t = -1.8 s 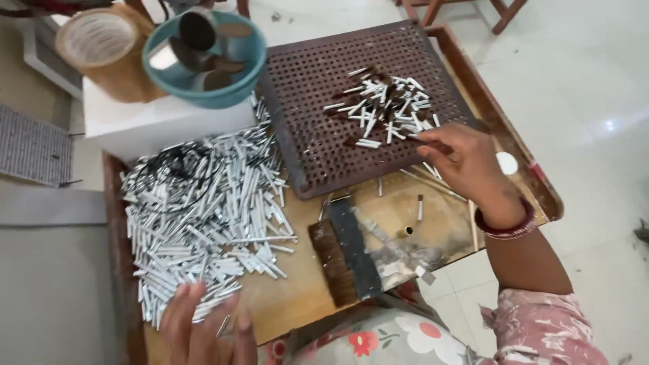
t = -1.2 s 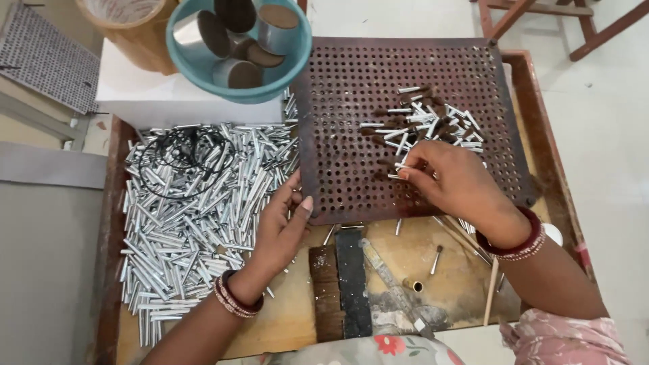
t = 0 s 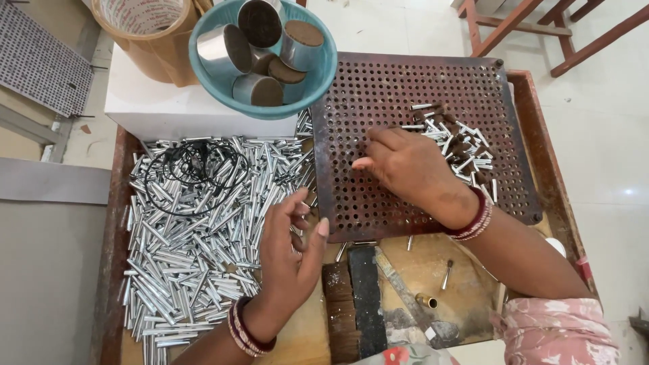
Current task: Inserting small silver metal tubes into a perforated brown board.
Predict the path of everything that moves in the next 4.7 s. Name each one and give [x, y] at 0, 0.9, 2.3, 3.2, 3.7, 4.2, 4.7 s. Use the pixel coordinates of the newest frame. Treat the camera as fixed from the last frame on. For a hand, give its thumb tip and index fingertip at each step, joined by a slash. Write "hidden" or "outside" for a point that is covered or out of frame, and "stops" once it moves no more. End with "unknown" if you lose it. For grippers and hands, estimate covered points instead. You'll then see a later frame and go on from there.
silver tube with brown bristles: hidden hidden hidden [375, 170] [357, 175] hidden hidden
left hand: [321, 228]/[303, 192] [342, 336]/[347, 336] [321, 226]/[307, 189] stops
right hand: [361, 166]/[379, 153] [383, 143]/[384, 136] [337, 142]/[360, 133] [388, 160]/[394, 153] [362, 169]/[369, 160] [403, 156]/[390, 142] [399, 179]/[376, 162]

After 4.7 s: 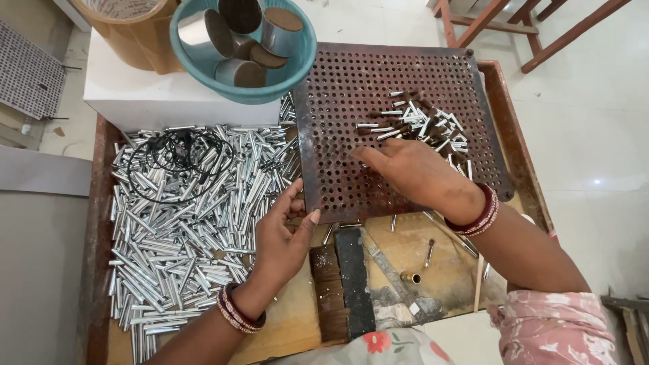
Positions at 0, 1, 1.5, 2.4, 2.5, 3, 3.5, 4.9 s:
silver tube with brown bristles: hidden hidden hidden hidden hidden [383, 152] [349, 167] hidden
right hand: [387, 167]/[364, 153] [335, 183]/[356, 169] [380, 166]/[360, 152] [328, 170]/[344, 159] [328, 173]/[346, 162] [396, 152]/[392, 146] [360, 167]/[360, 158] [385, 159]/[389, 152]

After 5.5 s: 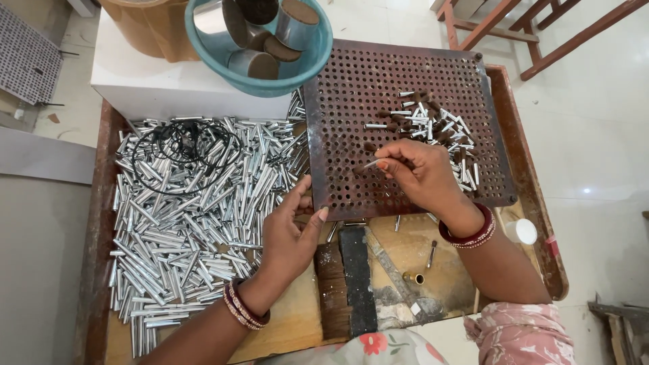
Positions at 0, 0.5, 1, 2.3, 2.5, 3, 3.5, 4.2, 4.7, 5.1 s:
silver tube with brown bristles: [375, 126] [375, 126] [375, 126] hidden hidden [381, 161] [364, 160] hidden hidden hidden
right hand: [380, 161]/[381, 155] [350, 159]/[367, 151] [388, 158]/[395, 154] [353, 142]/[374, 139] [383, 133]/[370, 117] [393, 157]/[394, 149] [371, 153]/[383, 149] [389, 175]/[378, 164] [423, 185]/[410, 172] [384, 180]/[382, 170]

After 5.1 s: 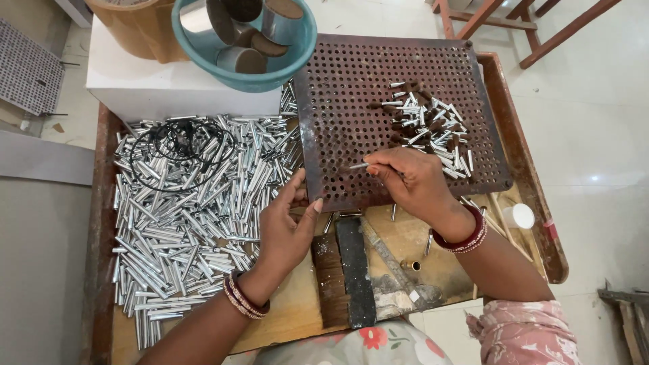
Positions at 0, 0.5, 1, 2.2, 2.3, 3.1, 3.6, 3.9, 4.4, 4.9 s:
silver tube with brown bristles: hidden hidden [423, 160] [396, 193] stops
silver tube with brown bristles: hidden hidden hidden hidden hidden hidden hidden [406, 170] [399, 168] [372, 127]
right hand: [373, 169]/[371, 159] [342, 160]/[358, 154] [430, 168]/[436, 157] [367, 159]/[374, 153] [357, 161]/[375, 153] [380, 127]/[382, 121] [353, 125]/[371, 122] [374, 127]/[387, 122] [406, 173]/[411, 170] [383, 122]/[385, 117]

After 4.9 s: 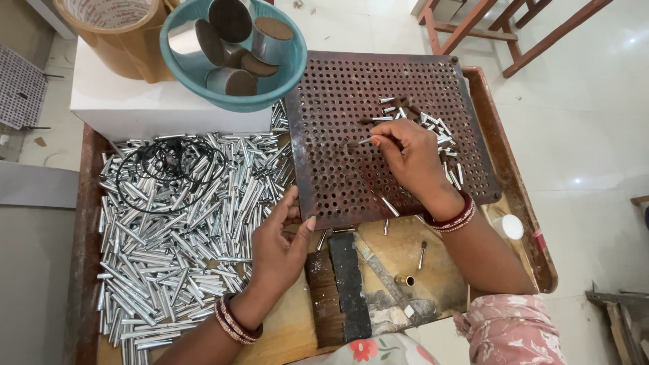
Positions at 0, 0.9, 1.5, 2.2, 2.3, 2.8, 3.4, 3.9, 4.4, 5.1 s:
silver tube with brown bristles: [389, 206] [389, 206] [370, 142] hidden hidden hidden hidden hidden hidden hidden
silver tube with brown bristles: hidden hidden hidden hidden hidden hidden hidden [405, 174] [359, 190] hidden
right hand: [375, 136]/[377, 131] [388, 171]/[382, 158] [388, 144]/[388, 139] [369, 161]/[372, 155] [371, 152]/[375, 147] [359, 148]/[368, 142] [420, 153]/[428, 143] [414, 182]/[419, 173] [371, 192]/[373, 180] [353, 189]/[366, 181]

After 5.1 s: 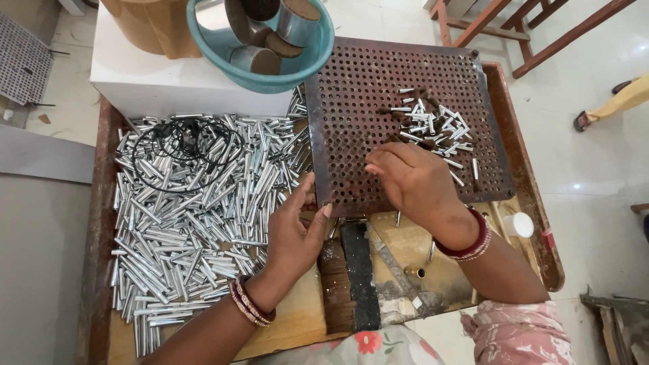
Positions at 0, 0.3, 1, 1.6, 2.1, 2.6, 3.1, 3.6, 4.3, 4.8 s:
silver tube with brown bristles: hidden hidden hidden hidden hidden [394, 159] [355, 189] hidden hidden hidden
silver tube with brown bristles: hidden hidden hidden hidden hidden hidden hidden hidden [407, 159] [365, 188]
right hand: [365, 177]/[379, 170] [430, 173]/[420, 155] [376, 182]/[378, 171] [364, 172]/[382, 163] [400, 159]/[407, 154] [406, 167]/[407, 164] [366, 188]/[370, 178] [360, 180]/[359, 168] [414, 161]/[418, 160] [375, 189]/[379, 180]

